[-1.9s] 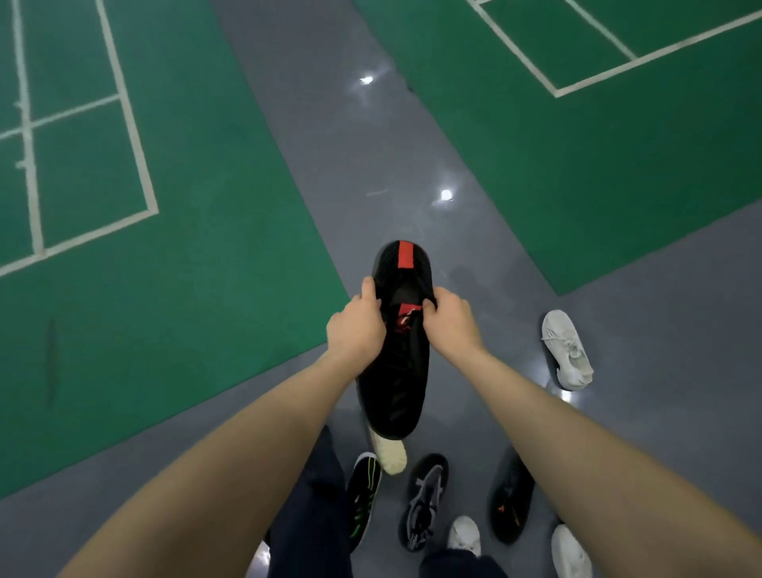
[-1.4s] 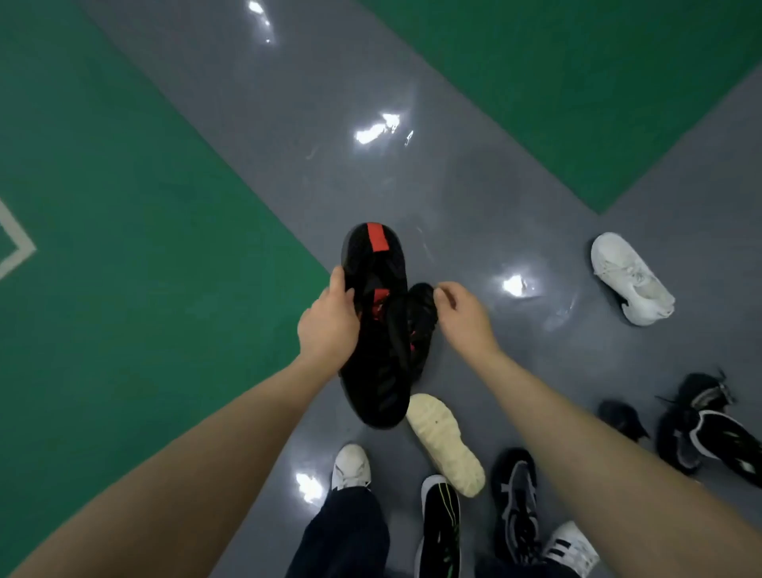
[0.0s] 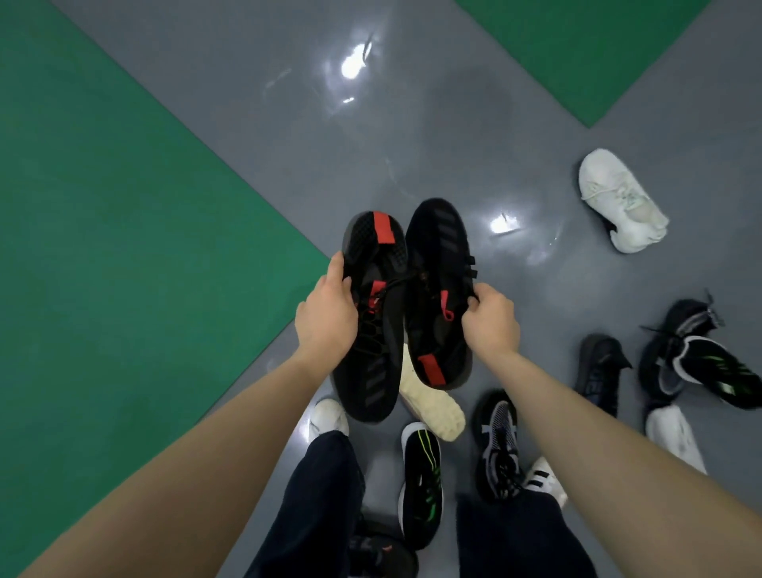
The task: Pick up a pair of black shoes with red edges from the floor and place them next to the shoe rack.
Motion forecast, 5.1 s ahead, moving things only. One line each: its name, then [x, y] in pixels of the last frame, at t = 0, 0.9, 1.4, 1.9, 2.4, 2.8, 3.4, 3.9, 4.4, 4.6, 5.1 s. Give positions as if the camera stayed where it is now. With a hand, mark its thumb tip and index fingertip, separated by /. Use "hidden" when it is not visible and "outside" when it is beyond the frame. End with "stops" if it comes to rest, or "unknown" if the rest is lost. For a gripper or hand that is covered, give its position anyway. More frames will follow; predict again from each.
black shoe with red tabs: [373, 316] outside outside hidden hidden hidden hidden hidden hidden hidden outside
black shoe with red tabs: [439, 293] outside hidden hidden hidden hidden hidden hidden hidden hidden outside
left hand: [342, 275]/[339, 251] outside unknown
right hand: [478, 302]/[466, 307] outside unknown

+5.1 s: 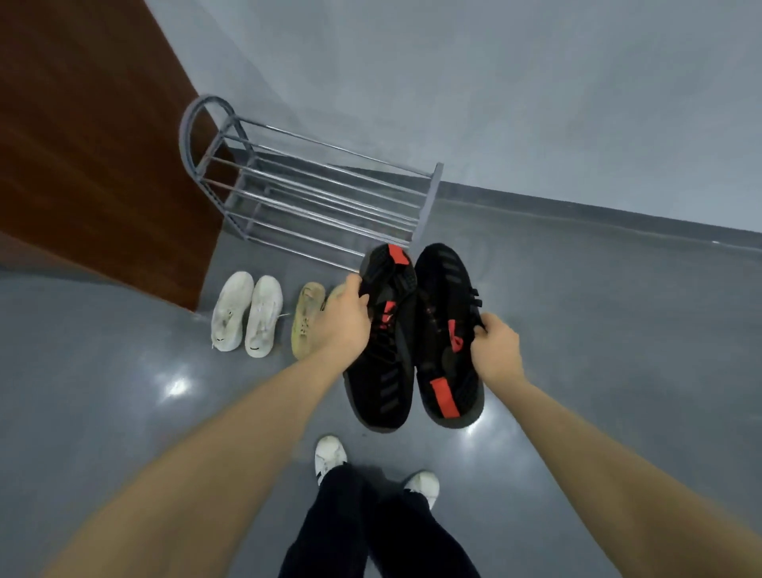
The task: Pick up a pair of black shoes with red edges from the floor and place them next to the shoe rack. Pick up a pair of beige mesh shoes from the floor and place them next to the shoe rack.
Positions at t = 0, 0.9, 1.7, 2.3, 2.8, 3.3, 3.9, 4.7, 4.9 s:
black shoe with red tabs: [383, 337] [380, 341] [383, 341] [377, 353] [377, 353] [377, 353] hidden hidden hidden
black shoe with red tabs: [449, 335] [412, 341] [409, 340] [409, 357] [409, 357] [409, 357] hidden hidden hidden
left hand: [361, 293]/[359, 289] [374, 320]/[372, 317] [374, 325]/[372, 319] [239, 304]/[247, 300] outside outside unknown
right hand: [485, 331]/[479, 338] [430, 346]/[425, 346] [406, 346]/[410, 336] [327, 307]/[327, 311] [133, 406]/[129, 422] outside unknown

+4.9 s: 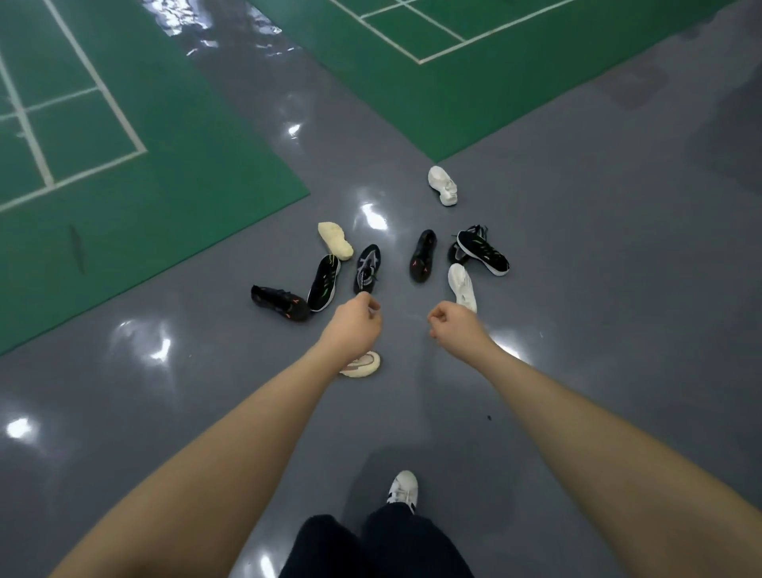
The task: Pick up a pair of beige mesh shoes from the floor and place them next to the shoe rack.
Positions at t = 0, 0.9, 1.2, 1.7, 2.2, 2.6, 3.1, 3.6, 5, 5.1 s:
beige mesh shoe: [358, 365] [358, 365] [358, 365] [344, 363] [329, 313] [293, 244] [279, 178] [277, 172] [301, 224] [300, 216]
beige mesh shoe: [336, 241] [336, 241] [336, 241] [336, 241] [336, 241] [336, 241] [336, 241] [336, 241] [330, 226] [328, 213]
left hand: [374, 311]/[376, 309] [310, 283]/[313, 283] [320, 319]/[322, 318] [329, 355]/[324, 346] [316, 298]/[299, 286] [284, 228]/[263, 216] [267, 165]/[254, 152] [266, 159]/[258, 149] [296, 213]/[292, 205] [294, 206]/[290, 197]
right hand: [436, 320]/[430, 326] [343, 291]/[340, 294] [344, 326]/[345, 326] [338, 349]/[340, 352] [331, 296]/[334, 304] [297, 223]/[300, 233] [285, 161]/[288, 168] [295, 159]/[294, 169] [327, 228]/[334, 225] [323, 217]/[332, 211]

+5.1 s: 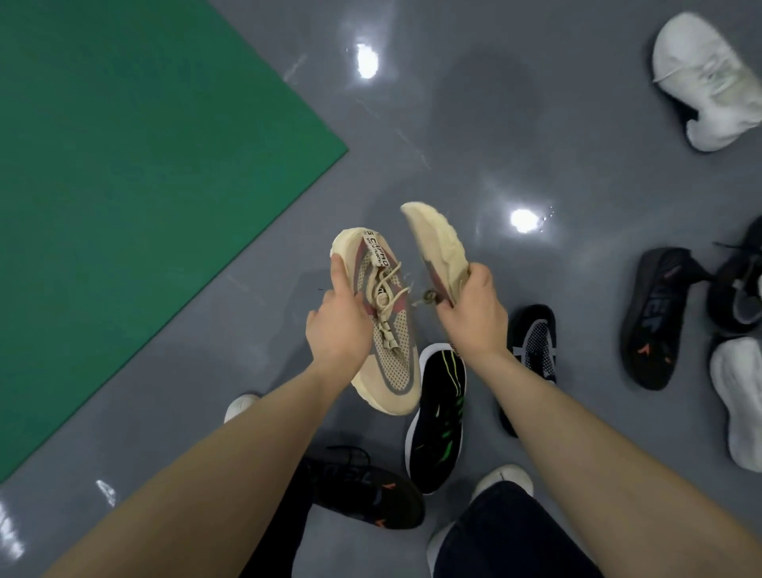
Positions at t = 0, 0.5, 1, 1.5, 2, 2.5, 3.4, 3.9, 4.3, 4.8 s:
beige mesh shoe: [380, 322] [470, 341] hidden hidden hidden hidden hidden hidden hidden outside
beige mesh shoe: [441, 260] [583, 301] outside hidden hidden hidden hidden hidden hidden outside
left hand: [356, 291]/[331, 251] [471, 272]/[430, 127] unknown
right hand: [442, 299]/[464, 271] [721, 346]/[735, 283] unknown

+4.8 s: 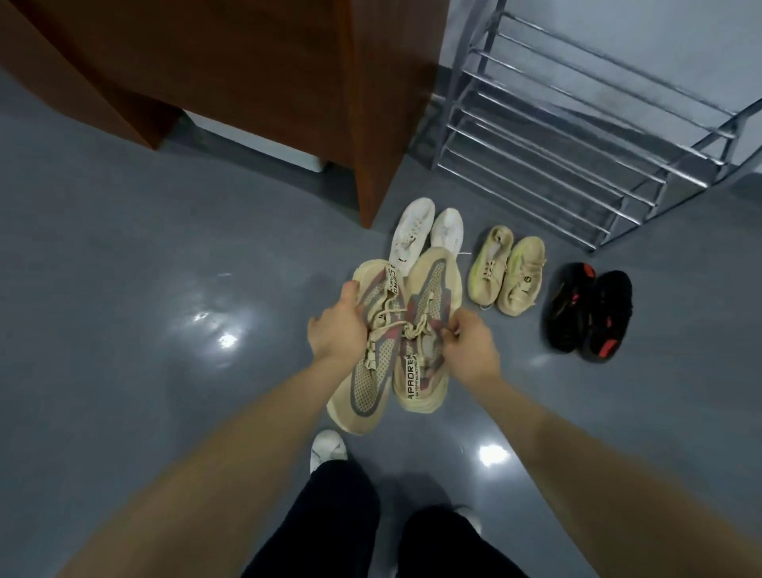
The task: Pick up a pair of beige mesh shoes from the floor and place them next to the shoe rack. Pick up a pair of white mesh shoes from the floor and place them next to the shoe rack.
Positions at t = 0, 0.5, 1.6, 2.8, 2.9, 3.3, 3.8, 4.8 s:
beige mesh shoe: [369, 346] [378, 339] [378, 327] [378, 331] [378, 331] [378, 331] hidden hidden
beige mesh shoe: [427, 330] [414, 339] [409, 331] [410, 344] [410, 344] [410, 344] hidden hidden
left hand: [353, 304]/[354, 285] [369, 315]/[370, 301] [380, 310]/[373, 299] unknown
right hand: [451, 331]/[452, 335] [421, 343]/[428, 343] [423, 327]/[418, 319] outside unknown

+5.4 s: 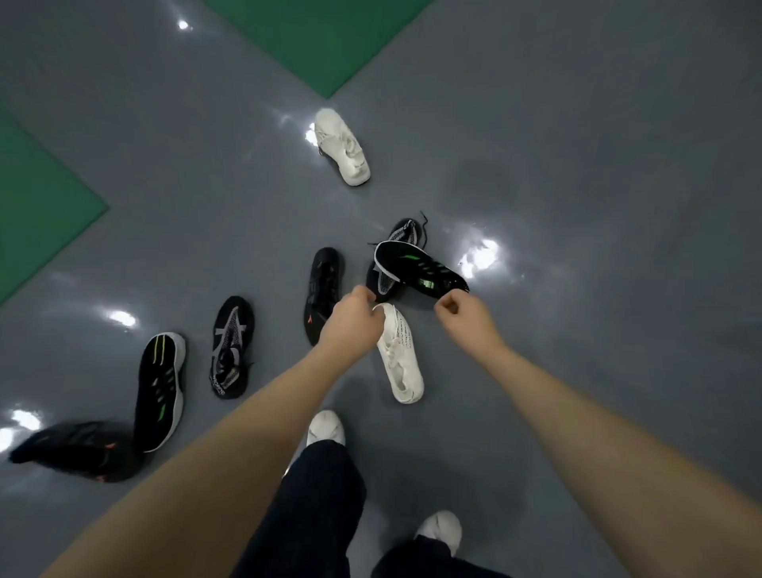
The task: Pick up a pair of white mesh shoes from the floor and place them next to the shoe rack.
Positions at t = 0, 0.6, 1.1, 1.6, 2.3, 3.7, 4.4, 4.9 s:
white mesh shoe: [400, 353] [396, 353] [381, 326] [312, 225] [238, 42] [299, 116] [284, 36] outside
white mesh shoe: [342, 147] [342, 147] [342, 147] [342, 147] [342, 147] [351, 164] [350, 103] [401, 22]
left hand: [377, 303]/[370, 296] [391, 356]/[376, 339] [367, 333]/[356, 299] [286, 227]/[283, 176] [199, 33]/[207, 21] [285, 114]/[293, 105] [268, 33]/[280, 21] outside
right hand: [437, 308]/[436, 311] [400, 351]/[412, 345] [403, 327]/[403, 326] [338, 220]/[342, 224] [269, 33]/[276, 31] [336, 127]/[352, 130] [344, 53]/[346, 57] outside

